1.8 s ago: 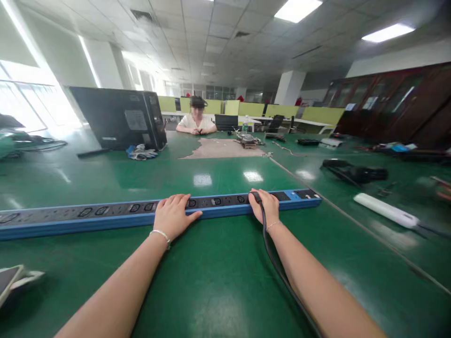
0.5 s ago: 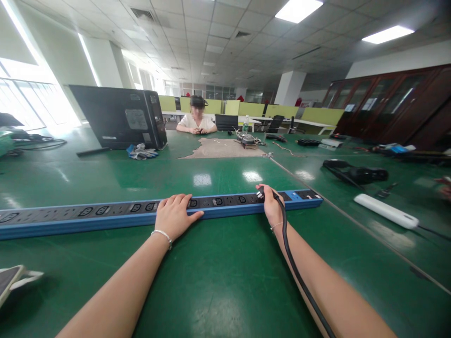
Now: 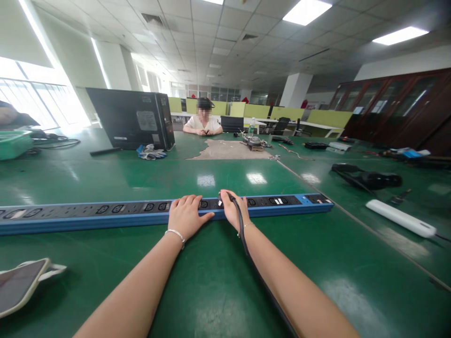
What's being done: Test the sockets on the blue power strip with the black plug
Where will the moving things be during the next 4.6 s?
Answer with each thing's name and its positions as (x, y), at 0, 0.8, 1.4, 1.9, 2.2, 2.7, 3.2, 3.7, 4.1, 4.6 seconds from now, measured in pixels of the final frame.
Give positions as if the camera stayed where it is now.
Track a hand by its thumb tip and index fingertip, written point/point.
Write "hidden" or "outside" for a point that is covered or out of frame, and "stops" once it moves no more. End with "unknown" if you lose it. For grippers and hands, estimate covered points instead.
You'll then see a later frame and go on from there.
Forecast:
black plug with cord: (250, 198) (216, 201) (217, 204) (218, 205) (219, 204) (217, 206) (217, 204) (216, 205) (212, 197) (180, 193)
left hand: (211, 213)/(202, 197) (209, 212)/(202, 198) (210, 212)/(203, 195) (216, 209)/(220, 199) (215, 205)/(220, 199) (216, 206)/(220, 202) (217, 206)/(219, 198) (215, 205)/(219, 197) (214, 200)/(212, 189) (186, 196)/(185, 190)

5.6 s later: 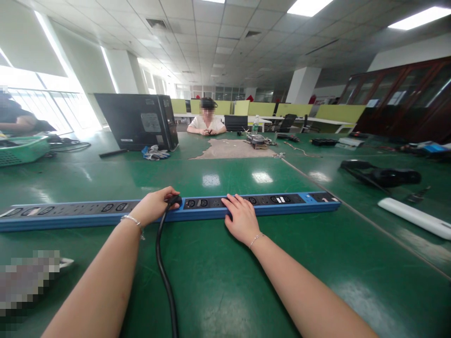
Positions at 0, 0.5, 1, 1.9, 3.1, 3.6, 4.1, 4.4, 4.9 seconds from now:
black plug with cord: (175, 200) (173, 203) (174, 204) (175, 204) (175, 203) (169, 196) (135, 191) (134, 199) (132, 201)
left hand: (181, 205)/(179, 197) (180, 207)/(177, 200) (180, 207)/(176, 198) (182, 206)/(183, 194) (180, 205)/(180, 195) (175, 200)/(171, 191) (141, 193)/(139, 186) (138, 202)/(139, 192) (137, 204)/(138, 195)

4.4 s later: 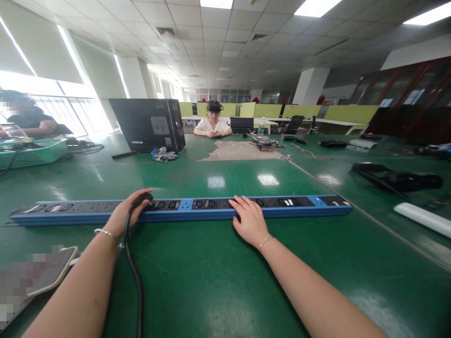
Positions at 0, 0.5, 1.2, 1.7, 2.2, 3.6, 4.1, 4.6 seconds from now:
left hand: (149, 201)/(150, 192) (148, 203)/(148, 195) (152, 198)/(151, 196) (151, 200)/(154, 200) stops

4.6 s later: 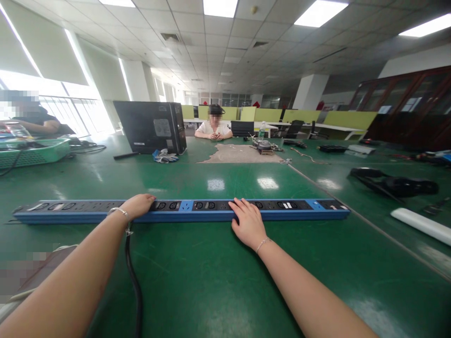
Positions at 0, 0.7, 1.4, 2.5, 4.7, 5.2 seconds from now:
black plug with cord: hidden hidden (152, 202) (151, 201) hidden (175, 196)

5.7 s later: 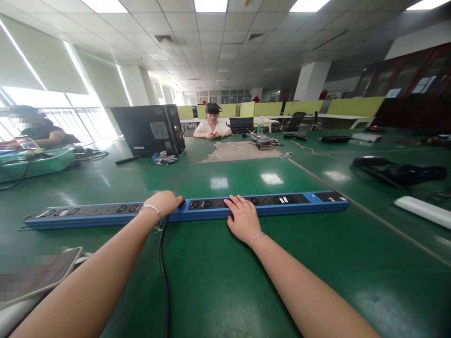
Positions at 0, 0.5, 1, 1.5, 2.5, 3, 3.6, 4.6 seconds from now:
black plug with cord: (180, 202) (181, 205) (180, 206) (179, 206) (178, 207) (178, 206) (179, 205) (168, 181)

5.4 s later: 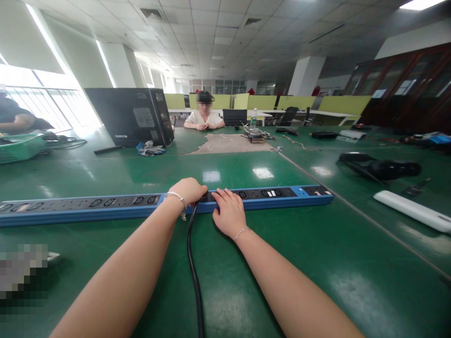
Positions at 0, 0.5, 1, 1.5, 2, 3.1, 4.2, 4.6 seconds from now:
black plug with cord: (202, 196) (206, 197) (207, 197) (207, 198) (205, 196) (204, 198) (204, 196) (216, 184)
left hand: (204, 189)/(198, 201) (208, 192)/(200, 204) (211, 196)/(204, 202) (211, 196)/(203, 200) (199, 196)/(195, 195) (198, 205)/(196, 193) (201, 204)/(202, 194) (204, 206)/(201, 194)
right hand: (217, 209)/(212, 194) (216, 209)/(212, 194) (217, 209)/(212, 194) (216, 209)/(212, 193) (214, 209)/(211, 189) (203, 204)/(201, 192) (203, 197)/(203, 190) (207, 184)/(209, 181)

